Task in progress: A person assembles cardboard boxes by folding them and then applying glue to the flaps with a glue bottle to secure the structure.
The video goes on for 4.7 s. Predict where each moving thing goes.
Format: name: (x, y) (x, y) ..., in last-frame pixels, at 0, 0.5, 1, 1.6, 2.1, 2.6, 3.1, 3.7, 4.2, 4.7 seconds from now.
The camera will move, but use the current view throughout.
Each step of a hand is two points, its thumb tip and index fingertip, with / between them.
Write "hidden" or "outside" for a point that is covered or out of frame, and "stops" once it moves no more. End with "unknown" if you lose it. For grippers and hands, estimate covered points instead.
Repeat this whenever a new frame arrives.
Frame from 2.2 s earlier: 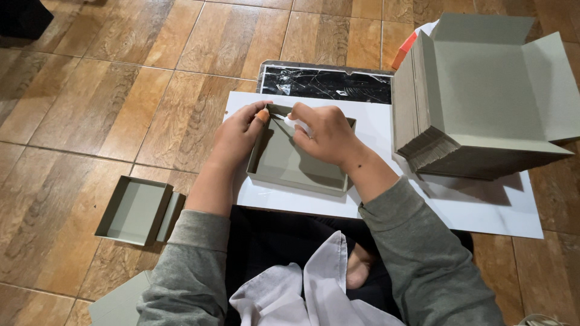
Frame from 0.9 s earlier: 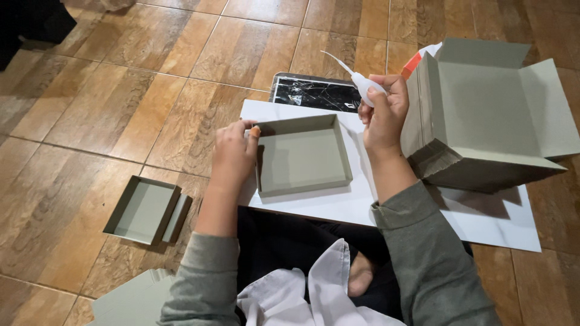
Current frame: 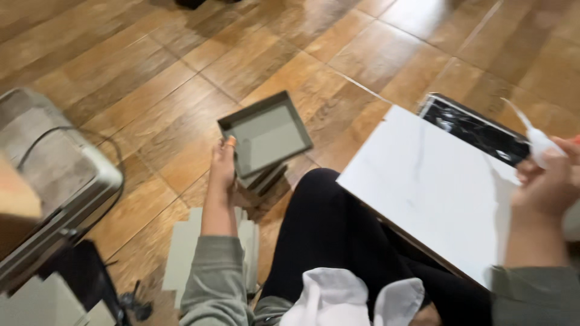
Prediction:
white glue bottle with long nozzle: (544, 147) hidden hidden (504, 126) (507, 137) (510, 142) (579, 141) outside outside (454, 170)
grey-green cardboard tray: (266, 134) (224, 138) (225, 145) (223, 148) (228, 149) (227, 150) (236, 146) stops
grey-green cardboard box blank with flaps: hidden hidden hidden hidden hidden hidden hidden outside outside (478, 165)
left hand: (233, 139)/(229, 135) (227, 148)/(234, 158) (236, 147)/(238, 170) (231, 156)/(240, 165) (240, 162)/(245, 167) (239, 163)/(245, 169) (260, 150)/(265, 162) (460, 175)/(455, 152) (469, 191)/(460, 173) (429, 144)/(412, 115)
right hand: (543, 156)/(555, 145) (515, 155)/(510, 160) unknown

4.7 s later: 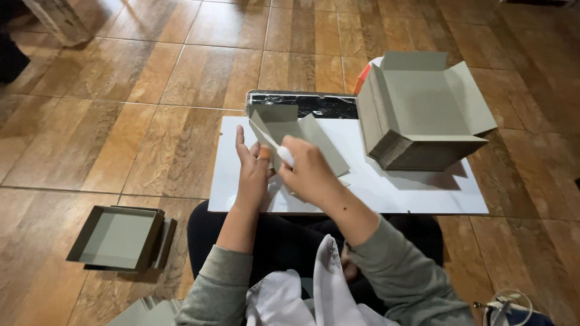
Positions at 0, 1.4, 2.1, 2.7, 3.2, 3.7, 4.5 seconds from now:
white glue bottle with long nozzle: (286, 157) (293, 126) (289, 122) (288, 124) (291, 123) (308, 109) (299, 126)
grey-green cardboard box blank with flaps: (297, 145) (291, 169) stops
left hand: (258, 147)/(240, 129) (259, 145)/(253, 126) (257, 143)/(255, 125) (257, 142)/(255, 124) (258, 140)/(250, 118) stops
right hand: (288, 162)/(288, 157) (283, 121)/(284, 124) (290, 124)/(286, 122) (290, 125)/(288, 123) (288, 125)/(287, 123) (304, 115)/(305, 106) (296, 127)/(294, 124)

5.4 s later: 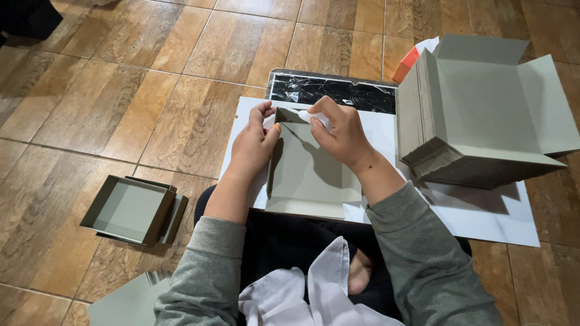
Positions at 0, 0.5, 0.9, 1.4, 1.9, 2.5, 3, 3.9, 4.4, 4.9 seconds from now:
white glue bottle with long nozzle: (315, 119) (310, 122) (323, 117) (313, 121) (312, 127) (316, 110) (310, 116) (310, 116) (312, 114) (328, 109)
grey-green cardboard box blank with flaps: (314, 163) (314, 163) (313, 162) (311, 152) (313, 149) (309, 149) (308, 152) stops
left hand: (277, 127)/(268, 104) (276, 128)/(268, 104) (277, 128)/(269, 104) (268, 129)/(255, 107) (261, 170)/(256, 155) (271, 127)/(270, 110) (268, 128)/(272, 109) (267, 129)/(270, 111) (265, 127)/(269, 102) (263, 127)/(271, 105)
right hand: (314, 117)/(312, 115) (309, 123)/(309, 119) (320, 116)/(319, 113) (306, 127)/(314, 125) (298, 137)/(312, 135) (307, 115)/(319, 107) (298, 119)/(307, 119) (297, 117)/(305, 119) (300, 118)/(305, 120) (323, 115)/(324, 100)

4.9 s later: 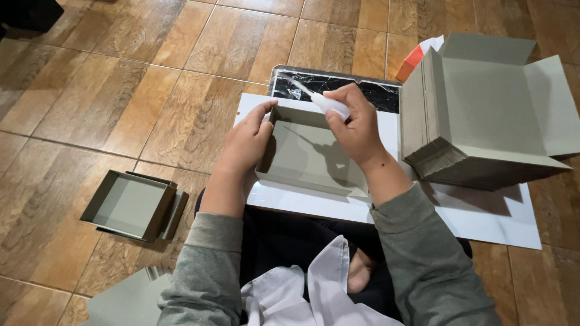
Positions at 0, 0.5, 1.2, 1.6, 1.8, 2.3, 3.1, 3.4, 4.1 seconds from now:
white glue bottle with long nozzle: (333, 107) (316, 122) (310, 123) (305, 126) (313, 121) (327, 98) (296, 140) (311, 105) (303, 114)
left hand: (266, 124)/(274, 101) (268, 125)/(275, 102) (267, 124)/(275, 102) (268, 125)/(274, 101) (268, 125)/(269, 96) (266, 127)/(266, 96) (264, 155)/(262, 161) (270, 127)/(263, 114) (271, 126)/(269, 116)
right hand: (328, 113)/(329, 97) (316, 124)/(309, 116) (309, 123)/(302, 118) (306, 128)/(300, 121) (313, 123)/(306, 116) (322, 109)/(324, 87) (291, 154)/(301, 143) (305, 113)/(313, 105) (297, 123)/(305, 114)

